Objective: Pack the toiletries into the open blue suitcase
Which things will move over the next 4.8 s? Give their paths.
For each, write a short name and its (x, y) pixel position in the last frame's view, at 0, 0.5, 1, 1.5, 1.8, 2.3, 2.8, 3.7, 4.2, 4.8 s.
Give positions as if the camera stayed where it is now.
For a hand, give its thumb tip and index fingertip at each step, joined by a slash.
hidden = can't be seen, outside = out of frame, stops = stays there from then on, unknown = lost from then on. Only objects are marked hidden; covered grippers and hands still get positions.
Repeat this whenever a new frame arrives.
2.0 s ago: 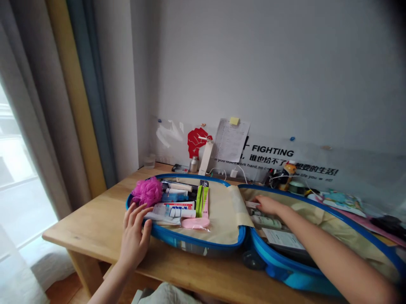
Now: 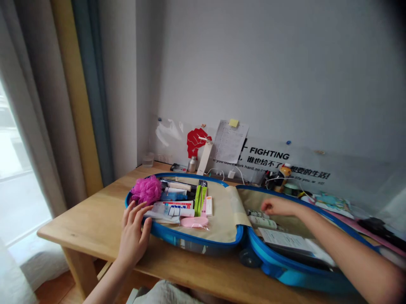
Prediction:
long white box: (284, 240) (284, 240) (279, 239) (251, 184) (189, 172) (174, 176) (175, 177) stops
long black case: (295, 254) (295, 254) (295, 254) (295, 254) hidden hidden hidden hidden (299, 254) (245, 207)
right hand: (257, 206)/(261, 208) (266, 223)/(264, 220) (306, 251)/(280, 237) (268, 191)/(256, 182) (198, 178)/(199, 169) (181, 181)/(182, 174) unknown

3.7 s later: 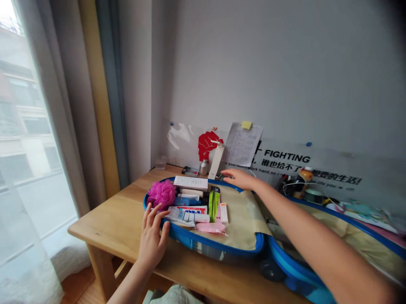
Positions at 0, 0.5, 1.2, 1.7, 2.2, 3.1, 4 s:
long black case: hidden (330, 270) (264, 213) (184, 220) (188, 225) stops
small clear bottle: (279, 223) (279, 223) (279, 223) (279, 223) (279, 223) (277, 219) (202, 192)
left hand: (165, 221)/(168, 213) (164, 221)/(168, 218) (164, 220)/(167, 211) (172, 218)/(171, 199) (186, 220)/(187, 212) (181, 220)/(185, 210) (181, 218)/(185, 210)
right hand: (222, 179)/(219, 174) (342, 285)/(317, 271) (265, 216)/(256, 203) (182, 222)/(179, 211) (225, 207)/(222, 207) (263, 213)/(270, 215) (206, 197)/(203, 187)

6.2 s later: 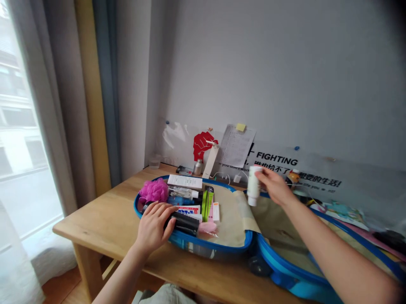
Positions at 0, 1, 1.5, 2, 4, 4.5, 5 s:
white and pale green bottle: (254, 185) (177, 206) stops
pack of cotton swabs: (347, 264) (347, 264) (347, 264) (352, 266) (220, 214) stops
white and blue box: hidden (329, 264) (329, 264) (329, 264) hidden (276, 203) (210, 203)
right hand: (253, 171)/(250, 167) (178, 198)/(175, 186) unknown

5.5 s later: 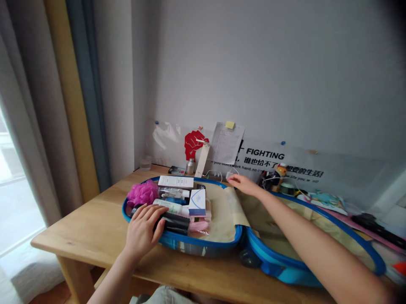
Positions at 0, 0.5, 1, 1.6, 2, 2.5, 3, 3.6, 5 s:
small pinkish hair clip: (269, 223) (267, 223) (264, 209) (201, 220) (200, 219) (211, 215) (205, 220) stops
right hand: (224, 185)/(223, 183) (254, 207)/(255, 205) (253, 201)/(254, 202) (207, 220)/(199, 220) (204, 220)/(201, 222) (212, 208)/(210, 216) (211, 217)/(206, 218) (211, 216)/(207, 215) (210, 220)/(205, 218)

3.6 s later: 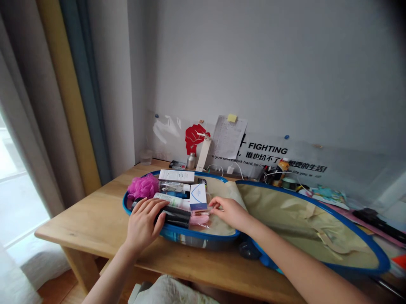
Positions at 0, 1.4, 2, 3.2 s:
open blue suitcase: (245, 220) (245, 220) (245, 220) (225, 215)
long black case: (171, 216) (170, 217) (172, 216) (126, 204)
left hand: (163, 211)/(168, 204) (162, 211)/(168, 203) (163, 211)/(169, 201) (166, 232)/(171, 228)
right hand: (212, 209)/(209, 208) (211, 213)/(206, 212) (213, 209)/(209, 210) (252, 254)/(247, 253)

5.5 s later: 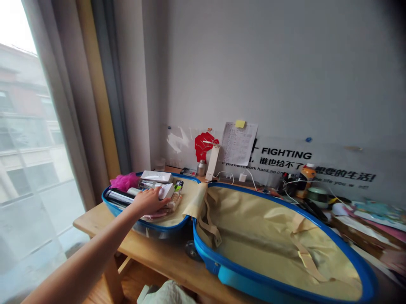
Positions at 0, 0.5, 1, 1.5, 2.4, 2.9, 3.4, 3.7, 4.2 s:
white and blue box: (165, 193) (165, 193) (201, 182) (286, 265) (299, 268) (275, 259) stops
left hand: (168, 197)/(159, 188) (166, 196)/(160, 185) (195, 185)/(195, 176) (272, 273)/(270, 247) (284, 265)/(276, 252) (226, 270)/(221, 254) (203, 241)/(209, 236) (151, 192)/(165, 187) (118, 204)/(137, 193)

